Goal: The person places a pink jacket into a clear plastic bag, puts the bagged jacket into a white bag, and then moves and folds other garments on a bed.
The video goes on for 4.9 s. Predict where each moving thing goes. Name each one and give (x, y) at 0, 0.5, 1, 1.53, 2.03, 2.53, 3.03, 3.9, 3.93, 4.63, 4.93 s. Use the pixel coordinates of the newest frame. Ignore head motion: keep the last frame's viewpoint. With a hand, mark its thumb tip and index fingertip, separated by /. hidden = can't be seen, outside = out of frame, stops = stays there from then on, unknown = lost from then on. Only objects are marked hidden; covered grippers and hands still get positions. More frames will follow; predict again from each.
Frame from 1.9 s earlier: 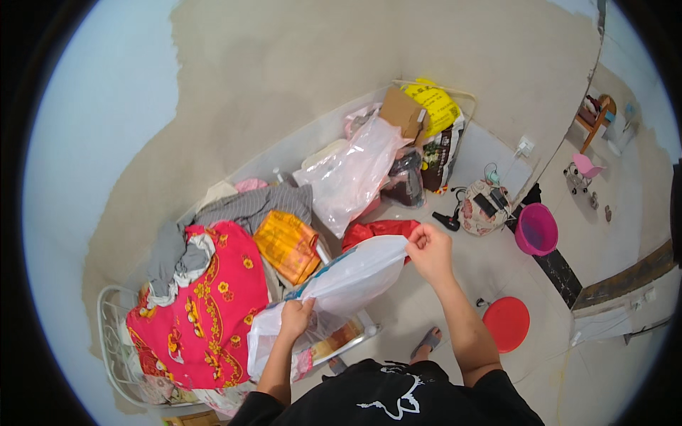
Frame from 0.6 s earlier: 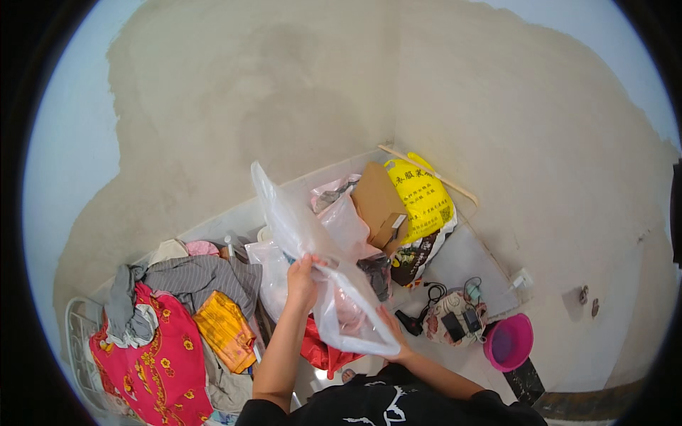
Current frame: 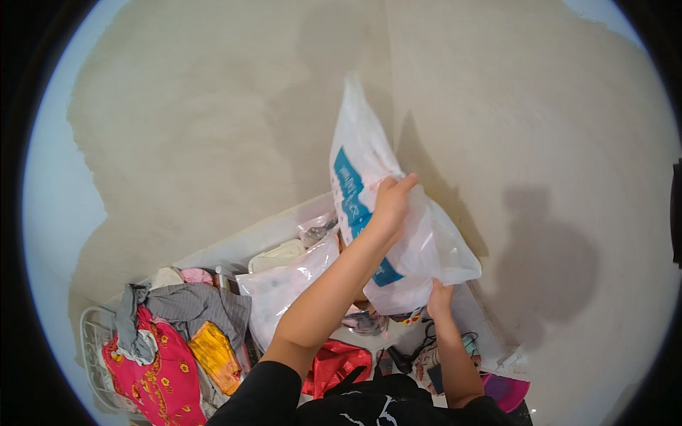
white plastic bag with teal label: (392, 218) (419, 217) (413, 220) (404, 220) stops
left hand: (412, 178)/(413, 185) (402, 271)/(384, 256) (386, 299)/(382, 288) (287, 395)/(288, 392) (263, 423)/(264, 419) outside outside outside outside (153, 420)/(155, 418) (148, 418)/(150, 417)
right hand: (434, 276)/(439, 264) (461, 252)/(461, 252) (428, 294)/(425, 293) (331, 315)/(329, 316) (307, 368)/(305, 368) (278, 414)/(278, 413) outside (194, 416)/(195, 418) (192, 414)/(193, 416) (155, 361)/(155, 350) (155, 358)/(159, 356)

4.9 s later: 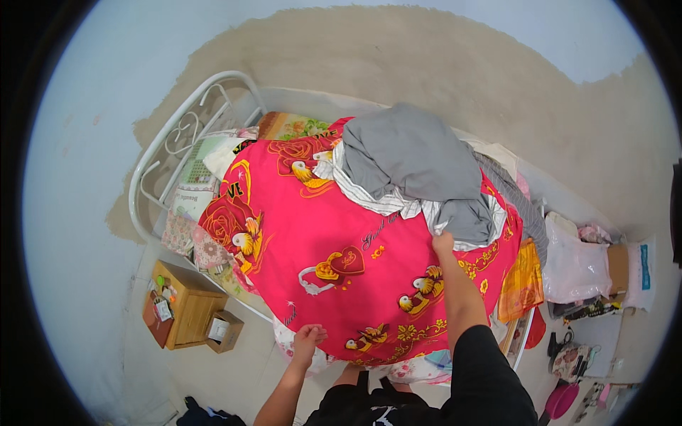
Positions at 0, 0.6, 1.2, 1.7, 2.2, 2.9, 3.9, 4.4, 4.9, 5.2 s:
gray sheet with white striped trim: (413, 168) (409, 200) (405, 230) (431, 268) (403, 286) (530, 342) (491, 252) stops
red sheet with yellow bird and flower print: (346, 256) (346, 256) (346, 256) (346, 256) (346, 256) (346, 256) (346, 237) (350, 238) (358, 244) (357, 247)
left hand: (317, 327)/(322, 326) (412, 307)/(414, 303) (354, 297)/(376, 300) (415, 390)/(430, 383) (377, 325)/(362, 298) (535, 372)/(541, 361) (307, 261)/(308, 267) (326, 269)/(323, 274) (428, 295)/(420, 283) (327, 284)/(304, 281)
right hand: (435, 233)/(439, 233) (439, 319)/(428, 315) (386, 361)/(374, 361) (470, 281)/(456, 276) (436, 397)/(423, 387) (576, 381)/(590, 365) (421, 326)/(421, 323) (437, 346)/(436, 344) (437, 335)/(439, 329) (432, 346)/(433, 343)

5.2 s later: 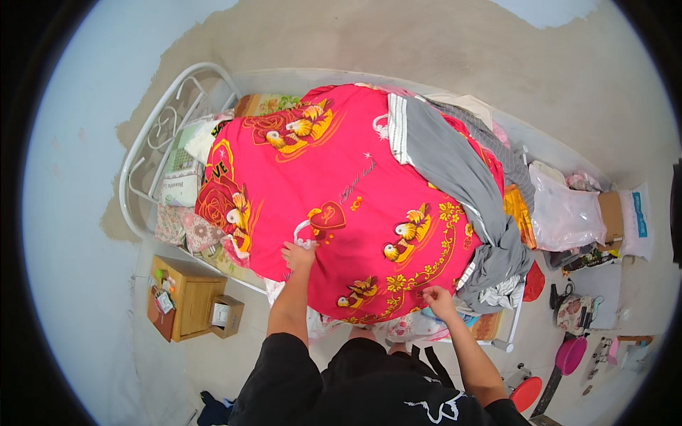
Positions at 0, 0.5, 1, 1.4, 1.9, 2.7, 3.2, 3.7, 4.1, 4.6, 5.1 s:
gray sheet with white striped trim: (474, 202) (474, 202) (474, 202) (474, 202) (474, 202) (493, 233) (472, 269) (531, 310) (634, 168) (513, 236) (510, 230)
red sheet with yellow bird and flower print: (336, 202) (362, 178) (535, 201) (536, 247) (507, 244) (484, 265) (464, 302) (573, 257) (633, 272) (549, 291) (485, 269)
beige and gray striped sheet: (496, 149) (496, 149) (496, 149) (496, 149) (496, 149) (496, 149) (496, 149) (496, 149) (496, 149) (496, 149) (418, 182)
pink printed cloth: hidden hidden hidden (399, 200) (399, 200) (384, 210) (380, 211) (440, 210) (423, 268) (405, 316) (521, 313)
left hand: (313, 244)/(290, 244) (444, 283)/(440, 283) (426, 244)/(417, 200) (478, 251)/(486, 215) (447, 250)/(448, 223) (436, 250)/(427, 240) (432, 245)/(429, 238) (506, 224)/(508, 221) (600, 259)/(607, 219) (500, 244)/(492, 228) (387, 231)/(368, 220)
right hand: (424, 296)/(425, 293) (414, 268)/(419, 251) (619, 298)/(626, 306) (541, 284)/(541, 276) (523, 234)/(528, 224) (499, 245)/(497, 247) (465, 308)/(466, 305) (583, 248)/(583, 238) (621, 256)/(629, 227) (569, 275)/(580, 255) (517, 280)/(517, 275)

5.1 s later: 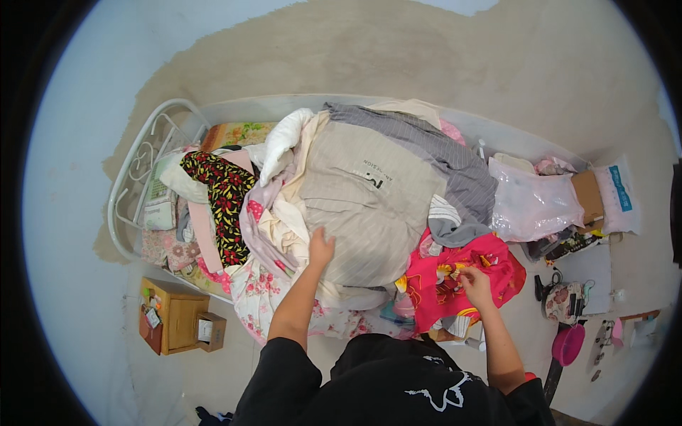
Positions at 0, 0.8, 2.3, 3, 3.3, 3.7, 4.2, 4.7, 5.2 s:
gray sheet with white striped trim: (453, 226) (453, 226) (453, 226) (453, 226) (453, 226) (479, 286) (528, 273) (504, 287) hidden
red sheet with yellow bird and flower print: (464, 277) (464, 277) (464, 277) (464, 277) (464, 277) (464, 277) (532, 298) (509, 288) (509, 288)
beige and gray striped sheet: (373, 192) (375, 192) (537, 326) (473, 245) (453, 253) (451, 253) (489, 264) (472, 267) (417, 309)
pink printed cloth: (428, 245) (428, 245) (428, 245) (428, 245) (428, 245) (428, 245) (546, 272) (520, 279) hidden
cream sheet: (288, 218) (288, 218) (288, 218) (288, 218) (288, 218) (288, 218) (288, 218) (376, 202) (378, 191)
left hand: (331, 239)/(313, 229) (354, 245)/(346, 243) (487, 267)/(493, 251) (458, 205)/(453, 196) (388, 235)/(371, 222) (423, 283)/(414, 269) (495, 303)/(488, 295) (322, 268)/(291, 272) (377, 294)/(376, 290)
right hand: (463, 277)/(463, 272) (433, 271)/(430, 268) (600, 396)/(605, 391) (524, 289)/(516, 283) (481, 318)/(473, 321) (464, 291)/(460, 292) (511, 292)/(513, 293) (465, 295)/(476, 289) (396, 266)/(390, 271)

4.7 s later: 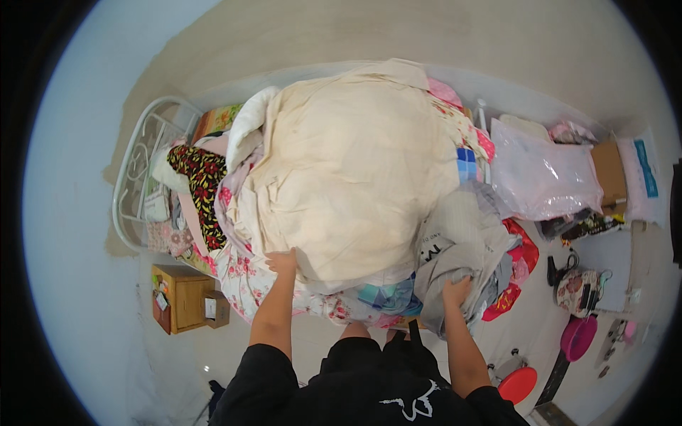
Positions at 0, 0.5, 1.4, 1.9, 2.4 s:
beige and gray striped sheet: (460, 250) (370, 303) stops
cream sheet: (350, 176) (278, 179) (378, 207) (343, 186) (343, 186)
pale pink strawberry-print sheet: (229, 197) (229, 197) (229, 197) (294, 171) (299, 203)
left hand: (295, 248)/(266, 252) (337, 280)/(338, 275) (305, 225)/(306, 224) (282, 239)/(280, 239) (353, 302)/(360, 293)
right hand: (451, 281)/(466, 275) (360, 250)/(356, 254) (440, 299)/(444, 291) (382, 276)/(382, 275) (398, 264)/(394, 259)

